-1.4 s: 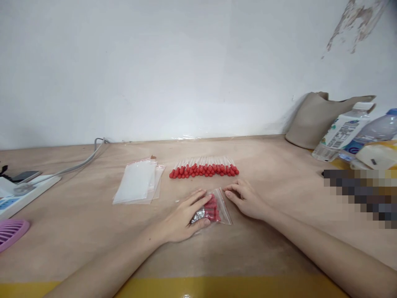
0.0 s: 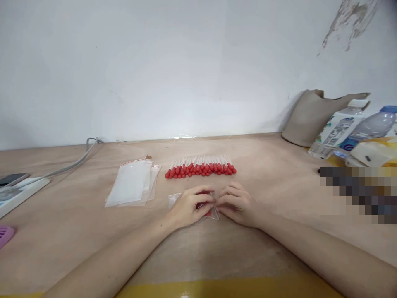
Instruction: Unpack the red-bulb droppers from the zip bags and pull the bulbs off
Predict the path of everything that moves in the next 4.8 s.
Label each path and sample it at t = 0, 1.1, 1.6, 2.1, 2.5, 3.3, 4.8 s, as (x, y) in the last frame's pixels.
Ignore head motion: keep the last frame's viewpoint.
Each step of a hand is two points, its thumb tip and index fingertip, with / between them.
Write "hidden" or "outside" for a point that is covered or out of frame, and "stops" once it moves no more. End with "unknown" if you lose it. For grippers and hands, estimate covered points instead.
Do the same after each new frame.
clear zip bag: (195, 208) (195, 208) (195, 207) (195, 208) (195, 208) (193, 210) (198, 199)
left hand: (211, 205)/(217, 204) (211, 204)/(218, 204) (211, 204)/(216, 205) (210, 204)/(218, 205) (210, 204)/(217, 206) (202, 196)/(202, 198) (196, 199)/(196, 189)
right hand: (220, 207)/(219, 208) (220, 208)/(217, 209) (220, 208)/(217, 209) (220, 207)/(219, 210) (220, 206)/(217, 209) (218, 204)/(220, 205) (212, 198)/(208, 191)

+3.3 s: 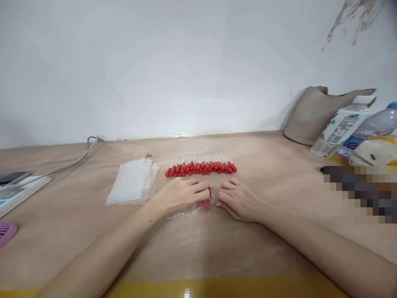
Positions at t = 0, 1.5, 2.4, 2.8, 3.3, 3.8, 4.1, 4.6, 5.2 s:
clear zip bag: (194, 209) (198, 197) (199, 196) (199, 196) (199, 196) (199, 195) (199, 196) (199, 196) (199, 199)
bunch of red-bulb droppers: hidden (206, 190) (233, 168) (230, 155) (237, 153) (237, 161) (235, 164) stops
left hand: (202, 194)/(203, 196) (197, 198)/(196, 187) (197, 198)/(196, 188) (197, 198)/(196, 188) (197, 198)/(196, 188) (197, 198)/(197, 188) (196, 198)/(197, 188) (197, 199)/(196, 188) (196, 202)/(201, 186)
right hand: (219, 203)/(221, 204) (212, 196)/(209, 189) (245, 167)/(239, 163) (236, 157)/(230, 155) (238, 157)/(235, 155) (240, 167)/(235, 161) (238, 172)/(234, 162) (229, 179)/(227, 180) (211, 199)/(212, 196)

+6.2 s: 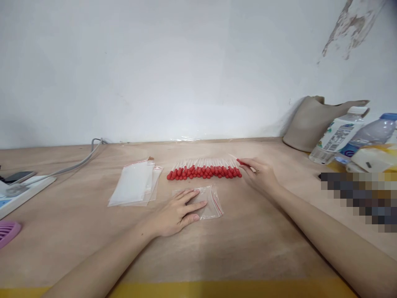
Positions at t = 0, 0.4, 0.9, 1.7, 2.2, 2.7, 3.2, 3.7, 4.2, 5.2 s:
clear zip bag: (202, 204) (202, 204) (202, 204) (198, 204) (189, 203) (161, 194) (130, 184) stops
bunch of red-bulb droppers: (238, 161) (235, 166) (237, 167) stops
red dropper bulb: hidden hidden hidden (170, 176) (170, 176) (170, 176) (170, 175) (169, 167) (201, 197) (203, 198)
clear glass dropper tube: hidden hidden hidden hidden hidden hidden (176, 165) (176, 158) (211, 195) (207, 197)
right hand: (243, 165)/(238, 161) (239, 170)/(233, 166) (239, 173)/(237, 162) (217, 211)/(211, 208) (219, 201)/(217, 201) (220, 200)/(218, 200) (219, 200)/(218, 200) (220, 198)/(218, 198) (215, 197)/(212, 194) (210, 202)/(208, 203)

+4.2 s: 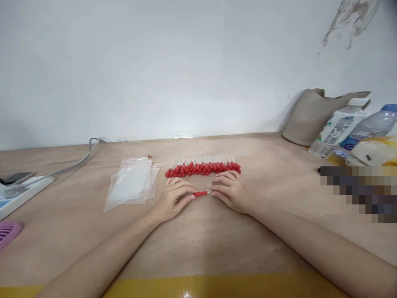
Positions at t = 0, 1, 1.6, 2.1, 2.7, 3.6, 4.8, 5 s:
red dropper bulb: (200, 194) (202, 195) hidden hidden (201, 196) (186, 194) hidden hidden
clear glass dropper tube: (210, 192) (204, 195) (205, 196) (204, 198) (204, 196) (211, 188) (212, 180) (212, 180)
left hand: (194, 196)/(198, 193) (204, 198)/(209, 194) (203, 200)/(208, 199) (201, 201)/(206, 202) (202, 199)/(206, 194) (190, 194)/(189, 193) (174, 176)/(170, 171) (178, 170)/(174, 167)
right hand: (214, 193)/(211, 190) (208, 198)/(207, 200) (209, 199)/(210, 201) (211, 202)/(209, 201) (210, 200)/(204, 196) (219, 191)/(213, 189) (211, 195)/(212, 185) (212, 195)/(213, 185)

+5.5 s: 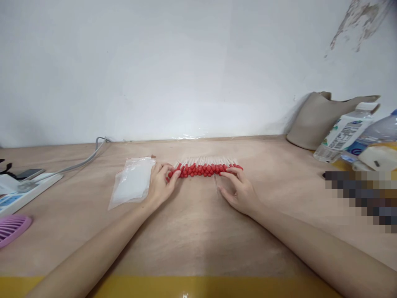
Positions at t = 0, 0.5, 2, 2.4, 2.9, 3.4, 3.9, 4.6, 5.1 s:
red dropper bulb: (173, 172) (198, 194) (202, 202) (200, 203) (201, 202) (203, 204) (201, 205) (198, 206) (195, 207)
clear glass dropper tube: (183, 161) (210, 194) (208, 202) (207, 203) (207, 201) (207, 204) stops
left hand: (179, 172)/(176, 173) (195, 197)/(195, 194) (202, 205)/(207, 202) (201, 207)/(205, 204) (204, 206)/(205, 199) (203, 207)/(206, 205) (201, 208)/(206, 209) (200, 210)/(204, 209) (197, 211)/(202, 209)
right hand: (223, 187)/(221, 175) (216, 197)/(210, 188) (214, 204)/(212, 203) (214, 205)/(211, 203) (211, 205)/(203, 199) (212, 208)/(209, 209) (213, 209)/(210, 207) (215, 209)/(211, 206) (217, 208)/(212, 206)

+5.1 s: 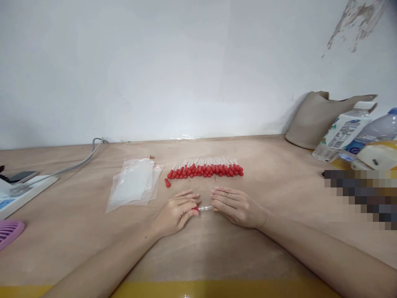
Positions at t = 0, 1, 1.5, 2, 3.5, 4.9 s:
red dropper bulb: (195, 209) (158, 178) (163, 184) hidden (162, 183) (162, 183)
clear glass dropper tube: (207, 208) (221, 178) (219, 183) stops
red-bulb glass dropper: hidden (173, 171) (173, 171) (176, 170) (202, 201) (205, 206)
left hand: (198, 212)/(202, 210) (160, 179)/(159, 172) (163, 175)/(162, 175) (186, 169)/(179, 173) (200, 209)/(201, 191) (202, 208)/(207, 206)
right hand: (217, 210)/(212, 207) (228, 183)/(225, 184) (215, 195)/(216, 187) (215, 198)/(215, 188) (213, 202)/(207, 198) (214, 208)/(209, 206)

